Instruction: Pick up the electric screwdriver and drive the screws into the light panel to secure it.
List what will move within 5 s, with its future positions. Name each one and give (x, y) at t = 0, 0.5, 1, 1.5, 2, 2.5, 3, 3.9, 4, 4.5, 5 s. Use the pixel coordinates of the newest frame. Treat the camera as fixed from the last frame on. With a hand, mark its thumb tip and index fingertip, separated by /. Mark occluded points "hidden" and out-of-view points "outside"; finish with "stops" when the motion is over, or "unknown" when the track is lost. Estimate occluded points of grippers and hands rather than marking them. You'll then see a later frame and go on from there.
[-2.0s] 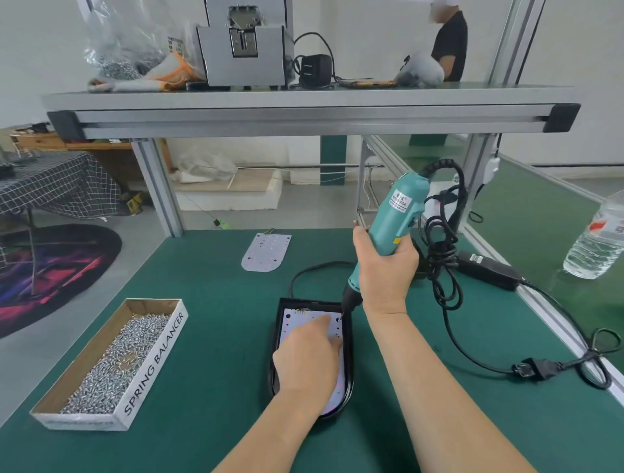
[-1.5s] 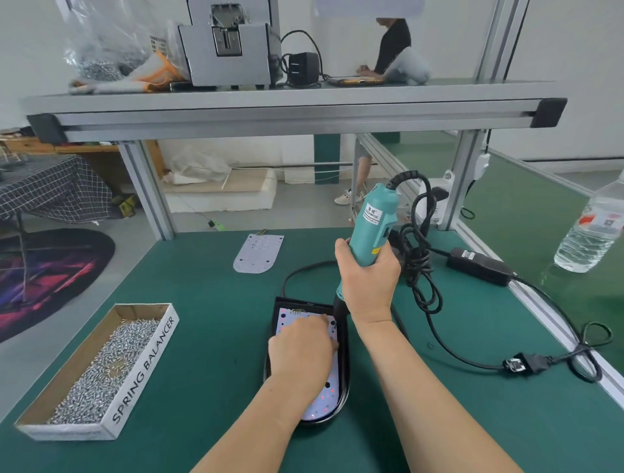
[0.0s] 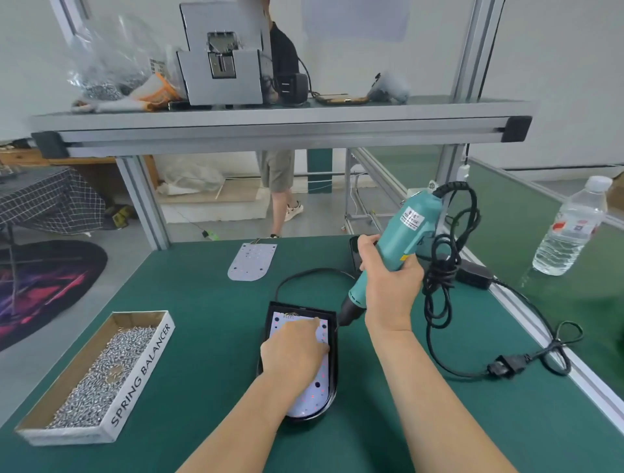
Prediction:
teal electric screwdriver: (394, 249) (408, 255) (410, 262) (413, 264) (425, 270) (355, 292) (342, 301) (334, 304) (336, 305) (343, 301) (379, 276)
left hand: (318, 337)/(311, 342) (297, 341)/(307, 334) (297, 331)/(301, 334) (298, 342)/(306, 336) (256, 312)/(291, 337) (293, 363)/(276, 370) (291, 361)/(273, 370) (293, 358)/(266, 369) (293, 357)/(266, 368) (292, 359)/(273, 370) (235, 343)/(248, 330)
right hand: (363, 234)/(369, 246) (383, 230)/(393, 249) (382, 230)/(395, 251) (383, 236)/(393, 258) (401, 240)/(411, 258) (326, 277)/(338, 298) (315, 287)/(328, 310) (305, 293)/(321, 316) (306, 294)/(320, 318) (313, 284)/(320, 301) (360, 251)/(367, 264)

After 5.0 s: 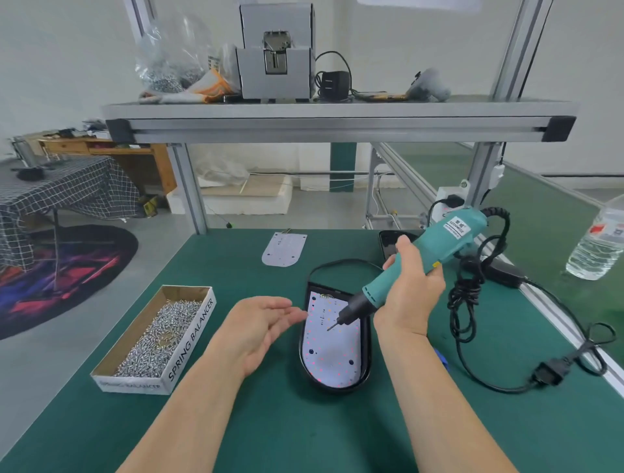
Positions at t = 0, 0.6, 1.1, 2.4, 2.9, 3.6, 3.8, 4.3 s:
teal electric screwdriver: (417, 261) (433, 224) (438, 224) (447, 228) (437, 246) (356, 231) (349, 233) (343, 233)
left hand: (275, 318)/(287, 307) (310, 299)/(319, 293) (324, 302)/(330, 302) (330, 297)/(331, 291) (335, 300)/(330, 272) (330, 333)/(323, 336) stops
right hand: (400, 237)/(407, 250) (413, 200)/(419, 218) (412, 203)/(416, 223) (422, 205)/(428, 220) (424, 223)/(432, 228) (339, 218)/(346, 233) (332, 223)/(339, 237) (327, 224)/(335, 236)

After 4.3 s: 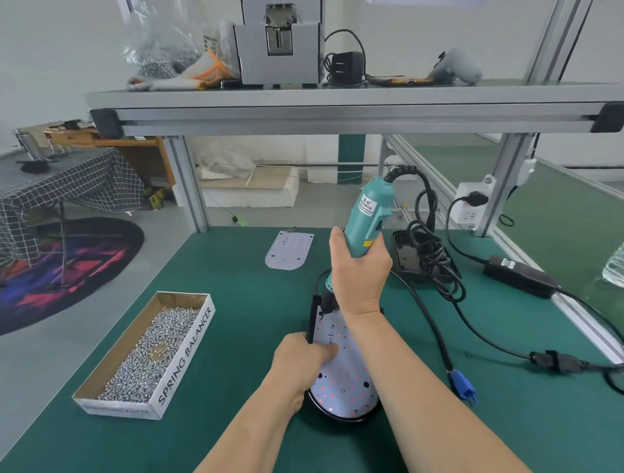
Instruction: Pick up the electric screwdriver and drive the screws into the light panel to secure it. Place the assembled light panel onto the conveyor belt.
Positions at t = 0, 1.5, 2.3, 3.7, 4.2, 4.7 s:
teal electric screwdriver: (356, 242) (521, 289) (496, 326) stops
assembled light panel in black casing: (342, 363) (346, 355) (339, 352) outside hidden hidden
left hand: (335, 350)/(333, 350) (333, 350)/(333, 350) (331, 349)/(331, 349) (362, 329)/(352, 354) unknown
right hand: (336, 229)/(346, 243) (504, 261)/(512, 274) (433, 339)/(437, 325) outside unknown

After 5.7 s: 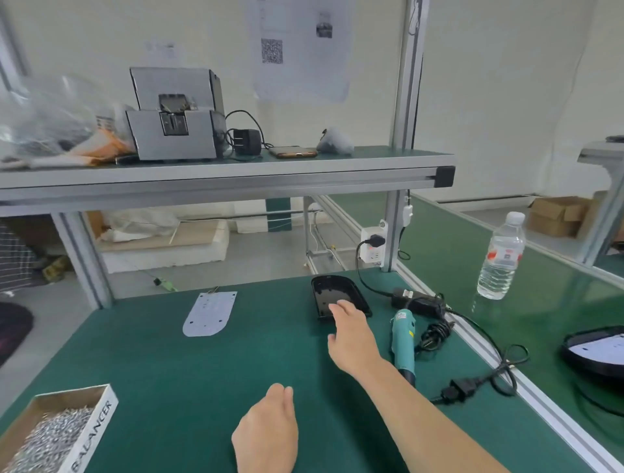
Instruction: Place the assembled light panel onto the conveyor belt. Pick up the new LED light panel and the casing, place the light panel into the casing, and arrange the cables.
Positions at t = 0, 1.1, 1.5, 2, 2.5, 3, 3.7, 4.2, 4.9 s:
white LED panel with cable: (210, 313) (213, 312) (210, 316) (211, 320) (230, 393) (269, 410) (128, 278) (182, 353) (248, 462)
black plastic casing: (339, 295) (282, 317) (261, 336) (244, 403) outside outside stops
left hand: (282, 379)/(275, 408) (219, 312)/(184, 317) (219, 316)/(194, 321) (203, 333)/(205, 320) (226, 420)/(244, 386) (249, 430)/(269, 391) (126, 289)/(158, 259) (179, 359)/(202, 345) (242, 461)/(256, 429)
right hand: (333, 329)/(333, 298) (299, 350)/(290, 347) (305, 344)/(293, 348) (307, 378)/(288, 384) (328, 420)/(304, 431) (271, 305)/(262, 308) (274, 357)/(257, 349) (325, 288)/(320, 314) (279, 355)/(290, 375)

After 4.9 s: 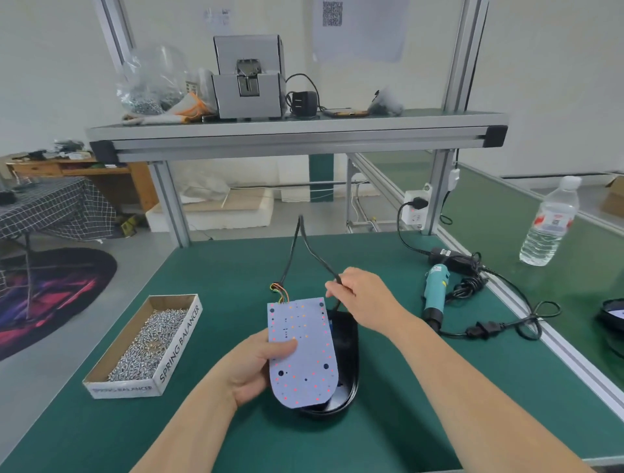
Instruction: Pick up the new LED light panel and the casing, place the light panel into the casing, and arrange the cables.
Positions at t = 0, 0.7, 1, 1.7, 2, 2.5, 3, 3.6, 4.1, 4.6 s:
white LED panel with cable: (302, 352) (270, 291) (253, 284) (267, 288) (276, 308) (279, 304) (291, 321) (295, 340) (285, 342) (291, 335)
black plastic casing: (341, 369) (309, 295) (292, 285) (308, 302) (317, 311) (313, 310) (325, 321) (335, 334) (320, 330) (324, 327)
left hand: (299, 345)/(308, 332) (262, 291)/(275, 272) (246, 285)/(259, 265) (257, 291)/(269, 275) (267, 307)/(278, 292) (261, 304)/(272, 282) (274, 336)/(293, 316) (266, 353)/(289, 330) (266, 324)/(289, 306) (270, 316)/(290, 302)
right hand: (328, 281)/(336, 298) (327, 294)/(308, 286) (370, 288)/(355, 291) (306, 254)/(295, 255) (315, 250)/(290, 223) (315, 263)/(305, 260) (313, 272)/(313, 272) (316, 288)/(318, 286) (310, 283)/(302, 273) (311, 283)/(320, 284)

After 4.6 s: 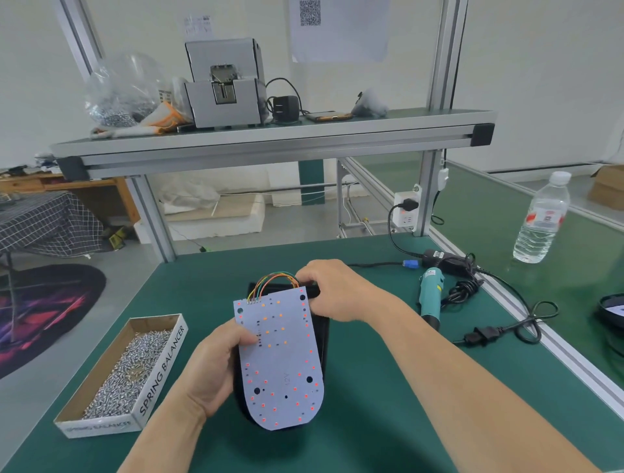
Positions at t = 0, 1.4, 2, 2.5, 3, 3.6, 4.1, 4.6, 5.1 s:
white LED panel with cable: (279, 357) (283, 334) (279, 339) (279, 326) (283, 338) (274, 342) (299, 353) (312, 347) (315, 352)
black plastic casing: (314, 346) (296, 335) (281, 331) (281, 343) (283, 338) (274, 342) (300, 352) (314, 347) (315, 351)
left hand: (255, 338)/(277, 320) (263, 320)/(278, 303) (264, 301)/(280, 307) (257, 291)/(263, 280) (263, 292)/(267, 296) (256, 297)/(256, 298) (218, 307)/(218, 310) (144, 357)/(145, 370) (154, 328)/(162, 328)
right hand: (299, 299)/(308, 299) (320, 230)/(291, 275) (282, 286)/(292, 270) (291, 275)/(299, 276) (329, 261)/(321, 242) (310, 280)/(303, 285) (314, 302)/(312, 301) (327, 304)/(326, 303) (330, 295)/(340, 315)

